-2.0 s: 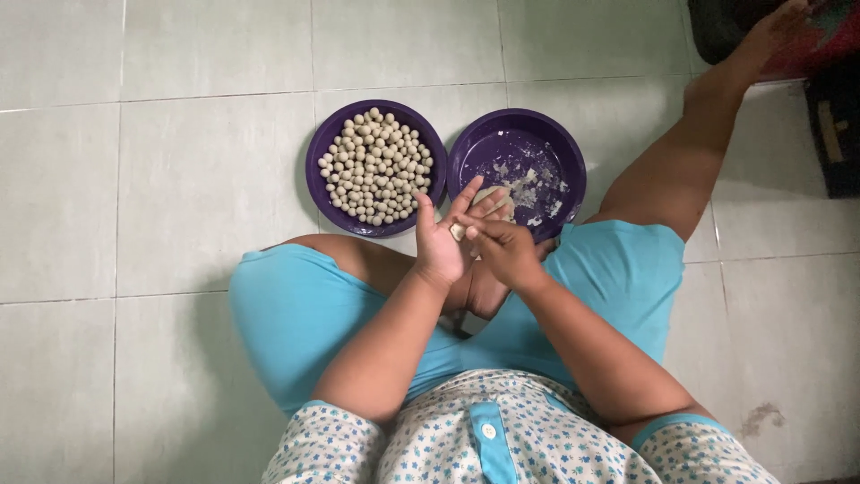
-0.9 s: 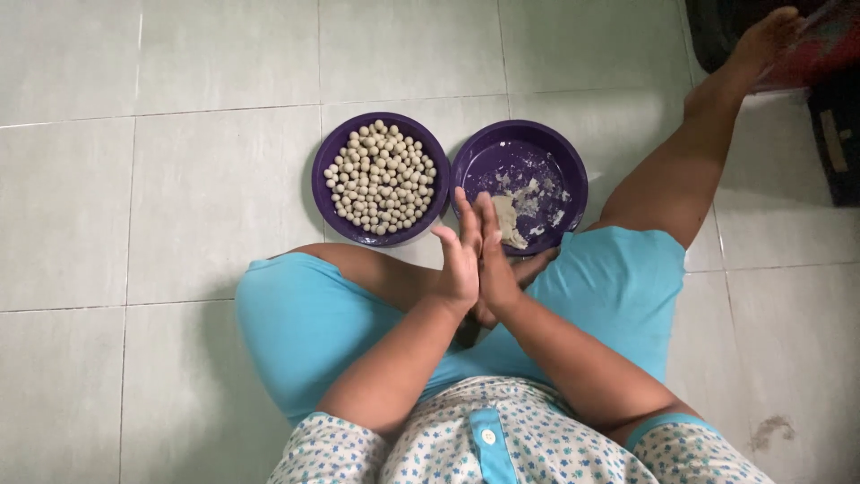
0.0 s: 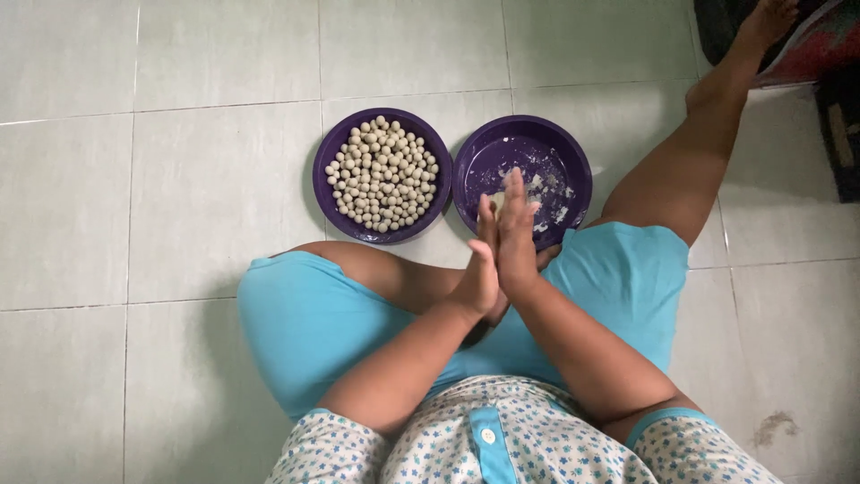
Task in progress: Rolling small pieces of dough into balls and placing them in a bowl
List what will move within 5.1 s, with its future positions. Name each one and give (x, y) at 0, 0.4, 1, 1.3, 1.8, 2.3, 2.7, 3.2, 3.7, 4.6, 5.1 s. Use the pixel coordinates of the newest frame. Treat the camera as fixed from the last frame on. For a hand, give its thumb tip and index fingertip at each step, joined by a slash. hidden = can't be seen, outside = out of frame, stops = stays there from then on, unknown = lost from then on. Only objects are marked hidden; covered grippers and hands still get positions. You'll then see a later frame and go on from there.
left hand: (475, 233)/(490, 184) (450, 223)/(459, 187) (457, 226)/(470, 189) (432, 227)/(461, 185) (440, 234)/(475, 192) (441, 240)/(478, 192) (447, 236)/(473, 193) (448, 237)/(469, 189) (453, 237)/(473, 184) (429, 233)/(452, 188) (431, 231)/(459, 183)
right hand: (528, 211)/(520, 179) (512, 223)/(506, 191) (519, 217)/(515, 186) (516, 211)/(513, 181) (534, 213)/(524, 181) (540, 222)/(515, 185) (524, 223)/(509, 173) (520, 228)/(500, 180) (516, 230)/(493, 185) (495, 223)/(481, 186) (502, 218)/(489, 184)

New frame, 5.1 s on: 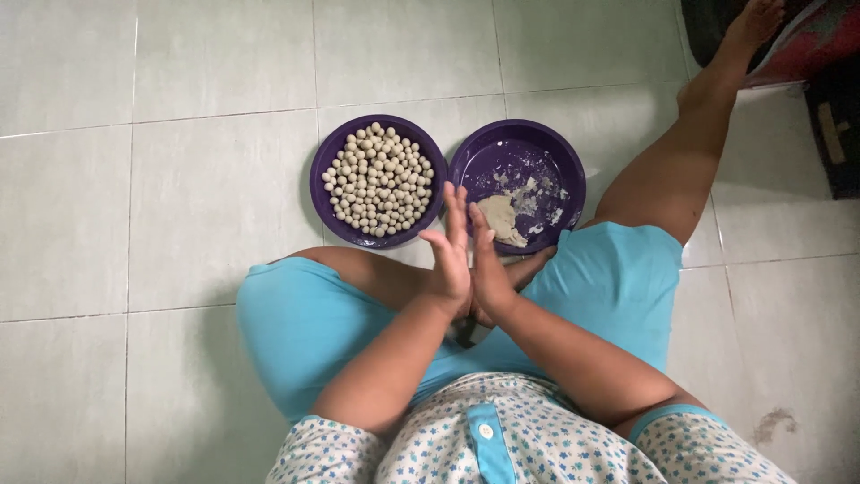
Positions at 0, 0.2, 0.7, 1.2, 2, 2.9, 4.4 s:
left hand: (426, 236)/(453, 189) (437, 241)/(457, 196) (439, 244)/(457, 199) (433, 243)/(453, 197) (447, 243)/(456, 202) (435, 229)/(436, 201) (472, 231)/(458, 221)
right hand: (496, 221)/(483, 189) (498, 209)/(486, 177) (498, 218)/(478, 192) (490, 217)/(472, 192) (497, 226)/(489, 217) (461, 240)/(453, 245) (502, 240)/(515, 229)

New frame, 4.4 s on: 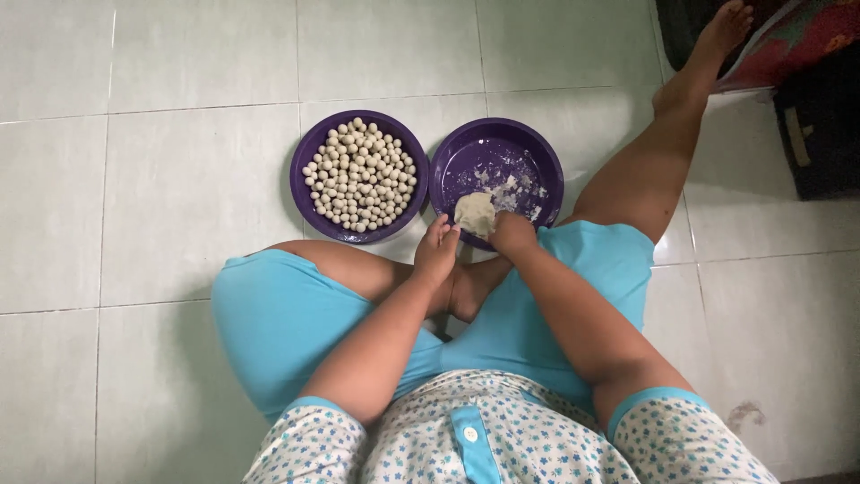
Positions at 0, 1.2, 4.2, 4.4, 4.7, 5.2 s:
left hand: (458, 226)/(444, 216) (465, 239)/(453, 221) (434, 231)/(448, 187) (454, 216)/(443, 187) (434, 249)/(457, 188) (450, 267)/(465, 209)
right hand: (487, 236)/(500, 225) (506, 244)/(506, 241) (500, 220)/(472, 184) (491, 228)/(463, 191) (506, 215)/(486, 179) (528, 227)/(505, 185)

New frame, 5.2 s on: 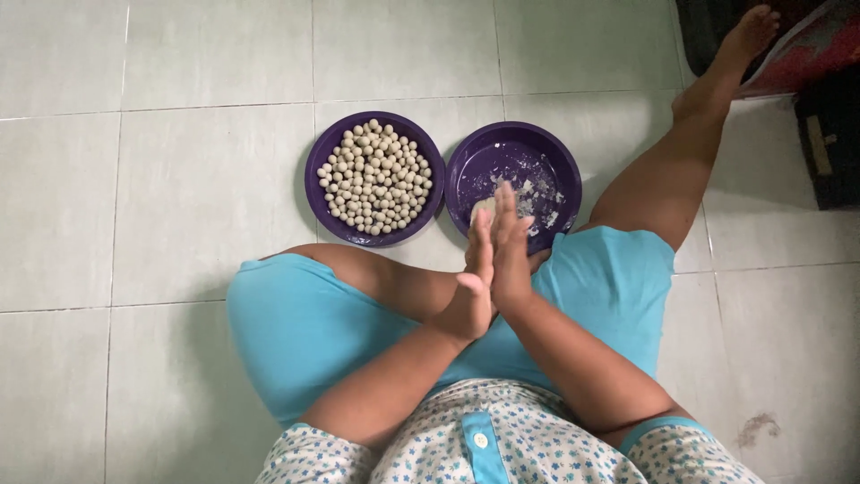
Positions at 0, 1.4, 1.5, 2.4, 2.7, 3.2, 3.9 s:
left hand: (463, 273)/(478, 213) (443, 239)/(441, 194) (470, 255)/(470, 205) (426, 254)/(432, 195) (453, 262)/(468, 207) (462, 248)/(466, 200) (472, 250)/(471, 204)
right hand: (542, 232)/(518, 188) (537, 219)/(520, 179) (541, 219)/(522, 178) (500, 240)/(483, 206) (536, 223)/(510, 186) (529, 231)/(510, 196) (513, 234)/(500, 197)

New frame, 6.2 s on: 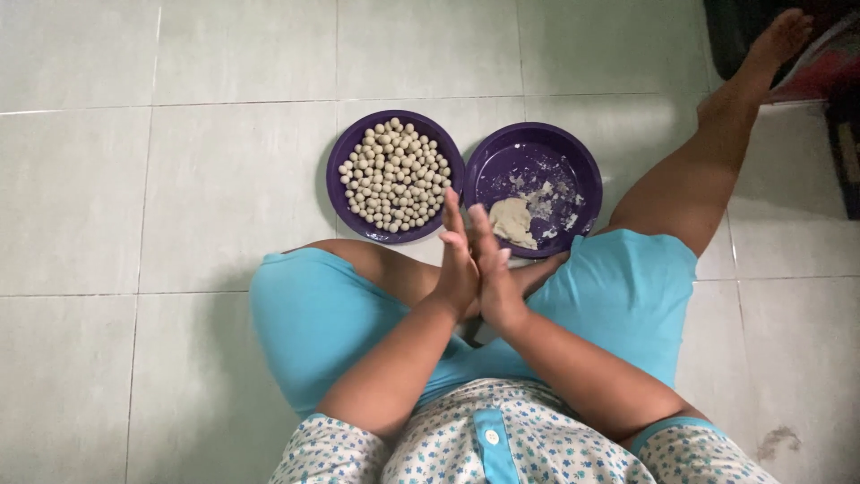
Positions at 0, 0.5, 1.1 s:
left hand: (472, 239)/(451, 200) (458, 244)/(457, 193) (436, 234)/(453, 192)
right hand: (500, 251)/(480, 205) (516, 260)/(475, 212) (488, 231)/(462, 240)

